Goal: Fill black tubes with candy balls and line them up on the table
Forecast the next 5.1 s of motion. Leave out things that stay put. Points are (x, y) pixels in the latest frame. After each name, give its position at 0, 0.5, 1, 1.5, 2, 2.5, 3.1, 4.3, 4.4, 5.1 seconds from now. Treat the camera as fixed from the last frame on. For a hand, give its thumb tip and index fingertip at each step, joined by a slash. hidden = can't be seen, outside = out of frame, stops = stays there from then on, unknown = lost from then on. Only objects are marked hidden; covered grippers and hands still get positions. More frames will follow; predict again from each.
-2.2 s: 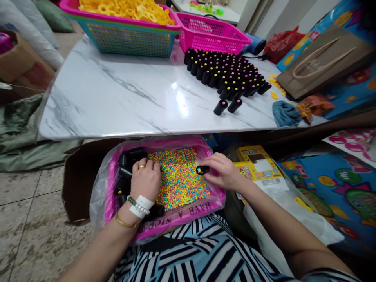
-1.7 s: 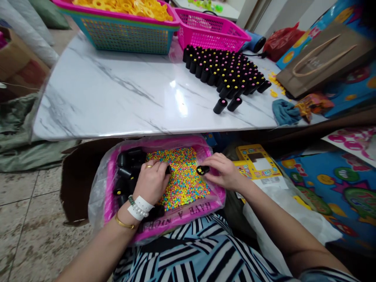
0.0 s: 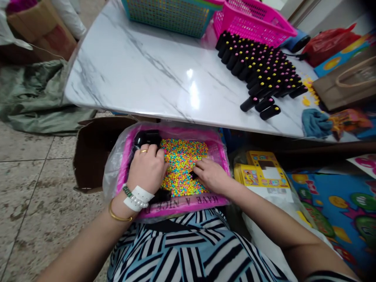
black tube with pink tip: (194, 174) (199, 173) (220, 163) (290, 120) (278, 108) stops
black tube with pink tip: hidden hidden hidden hidden (196, 169) (196, 164) (191, 171) (213, 170) (216, 170) (287, 118)
left hand: (168, 162)/(165, 154) (165, 161)/(162, 160) (166, 156)/(159, 151) (174, 150)/(170, 144) (197, 170)/(192, 169) (176, 155)/(172, 151) (190, 177)/(197, 165) (170, 197)/(171, 196) (171, 196)/(174, 195) (189, 169)/(189, 162)
right hand: (196, 175)/(195, 174) (205, 176)/(198, 170) (222, 167)/(220, 159) (283, 127)/(288, 121) (216, 170)/(213, 153) (199, 172)/(196, 155) (191, 177)/(192, 162) (213, 178)/(208, 168) (217, 179)/(212, 167) (283, 119)/(288, 117)

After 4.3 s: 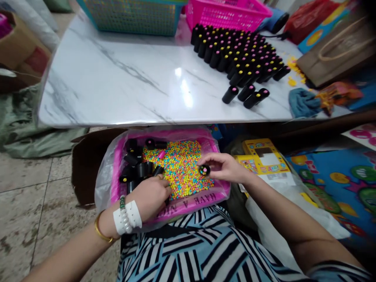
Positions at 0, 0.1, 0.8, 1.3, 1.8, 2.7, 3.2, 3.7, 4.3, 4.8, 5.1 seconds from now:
black tube with yellow tip: (253, 99) (253, 99) (253, 99) (253, 99) (253, 99) (253, 99) (253, 99) (253, 99) (249, 97) (265, 93) hidden
black tube with pink tip: (261, 95) (261, 95) (261, 95) (261, 95) (261, 95) (261, 95) (261, 95) (261, 95) (258, 91) (270, 85) hidden
black tube with pink tip: (204, 169) (206, 169) (271, 104) (267, 101) (267, 101) (267, 101) (267, 101) (267, 101) (263, 98) (272, 98) (277, 87)
black tube with pink tip: hidden hidden (180, 170) (183, 171) (172, 177) (182, 189) (200, 156) (230, 99) (233, 100) (255, 96) (259, 94)
black tube with pink tip: (230, 94) (230, 94) (230, 94) (230, 94) (230, 94) (230, 94) (230, 94) (230, 94) (232, 90) (259, 86) hidden
black tube with pink tip: (246, 92) (246, 92) (246, 92) (246, 92) (246, 92) (246, 92) (246, 92) (246, 92) (242, 89) (261, 79) hidden
left hand: (165, 202)/(167, 201) (166, 201)/(169, 200) (179, 172)/(180, 165) (180, 168)/(179, 167) (175, 168)/(177, 172) (166, 164)/(159, 159) (168, 164)/(164, 160) (185, 145)/(183, 133) (237, 110)/(234, 90) (258, 106)/(256, 93) (258, 103)/(253, 85)
right hand: (205, 177)/(199, 167) (208, 178)/(202, 166) (267, 106)/(272, 103) (190, 184)/(184, 158) (180, 181)/(170, 166) (184, 191)/(176, 186) (202, 162)/(199, 150) (230, 107)/(235, 107) (246, 108)/(274, 84) (263, 101)/(278, 84) (272, 91)/(288, 76)

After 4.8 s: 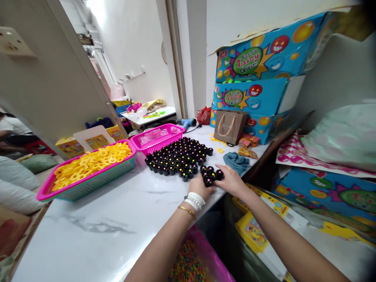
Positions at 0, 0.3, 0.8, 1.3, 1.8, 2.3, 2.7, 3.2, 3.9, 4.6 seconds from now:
black tube with pink tip: (219, 175) (217, 164) hidden hidden hidden hidden hidden hidden hidden hidden
left hand: (214, 190)/(207, 179) (213, 186)/(202, 174) (213, 186)/(207, 184) (207, 182)/(207, 183) (203, 179)/(202, 178) (206, 179)/(204, 177) (206, 179)/(202, 177) (207, 180)/(203, 178) (204, 181)/(200, 176) (204, 183)/(205, 184)
right hand: (215, 181)/(215, 165) (216, 169)/(218, 156) (213, 158)/(211, 157) (213, 179)/(212, 171) (205, 176)/(203, 169) (217, 164)/(216, 157) (213, 169)/(215, 161) (218, 163)/(218, 159) (203, 170)/(206, 164) (207, 167)/(210, 168)

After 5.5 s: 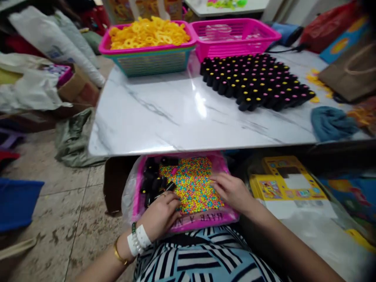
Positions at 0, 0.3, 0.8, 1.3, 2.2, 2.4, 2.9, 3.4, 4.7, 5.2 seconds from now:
black tube with pink tip: hidden (163, 194) (167, 194) (181, 197) (221, 143) (222, 119) stops
black tube with pink tip: hidden hidden hidden hidden (163, 194) (169, 193) (193, 190) (191, 204) (237, 127) (232, 119)
black tube with pink tip: hidden hidden hidden hidden hidden hidden hidden (171, 209) (180, 196) (187, 199)
left hand: (179, 209)/(182, 206) (160, 199)/(159, 195) (165, 199)/(166, 194) (167, 200)/(167, 190) (168, 199)/(167, 189) (167, 195)/(169, 183) (179, 205)/(177, 190) (174, 216)/(173, 204) (179, 205)/(181, 192) (187, 206)/(188, 190)
right hand: (213, 184)/(209, 181) (170, 192)/(167, 190) (183, 194)/(171, 194) (186, 198)/(180, 195) (217, 151)/(220, 140) (221, 127)/(226, 118) (196, 194)/(190, 188) (194, 206)/(185, 202) (233, 135)/(238, 125) (212, 184)/(203, 171)

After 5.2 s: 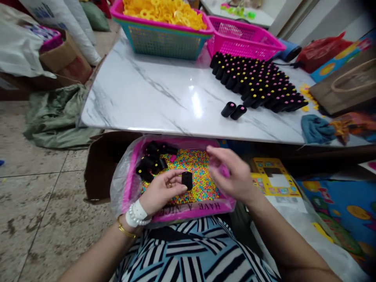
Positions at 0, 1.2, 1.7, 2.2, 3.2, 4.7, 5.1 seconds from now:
black tube with pink tip: (187, 181) (215, 173) (249, 110) (247, 114) stops
black tube with pink tip: hidden hidden hidden (168, 162) (188, 176) (262, 115) (262, 115)
left hand: (188, 187)/(188, 173) (172, 167)/(176, 165) (168, 167)/(176, 160) (164, 168)/(165, 159) (174, 173)/(175, 164) (186, 184)/(188, 184) (165, 180)/(167, 169)
right hand: (216, 165)/(210, 151) (217, 179)/(213, 168) (245, 118)/(249, 114) (184, 162)/(174, 160) (191, 177)/(187, 175) (192, 186)/(185, 170) (196, 179)/(189, 174)

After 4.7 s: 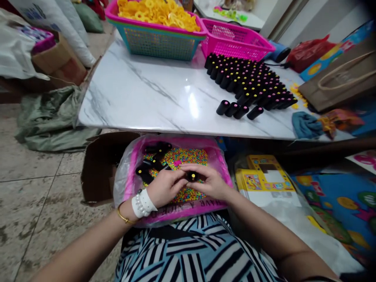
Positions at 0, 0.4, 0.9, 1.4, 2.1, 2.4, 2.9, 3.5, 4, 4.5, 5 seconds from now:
black tube with yellow tip: (193, 176) (189, 171) (193, 183) (261, 127) (264, 115) stops
black tube with yellow tip: hidden hidden hidden hidden (186, 181) (197, 173) (189, 177) (194, 181) (204, 173) (208, 171) (198, 180)
left hand: (184, 180)/(186, 181) (163, 178)/(165, 168) (168, 180)/(167, 164) (167, 171)/(174, 164) (194, 184)/(186, 178) (169, 167)/(163, 160) (168, 173)/(164, 168) (171, 174)/(171, 167) stops
right hand: (190, 182)/(183, 167) (194, 176)/(188, 172) (195, 190)/(188, 180) (255, 134)/(259, 125) (194, 189)/(185, 173) (198, 177)/(193, 166) (193, 179)/(185, 176) (197, 186)/(190, 177) (209, 174)/(202, 168) (209, 175)/(204, 167) (201, 180)/(194, 177)

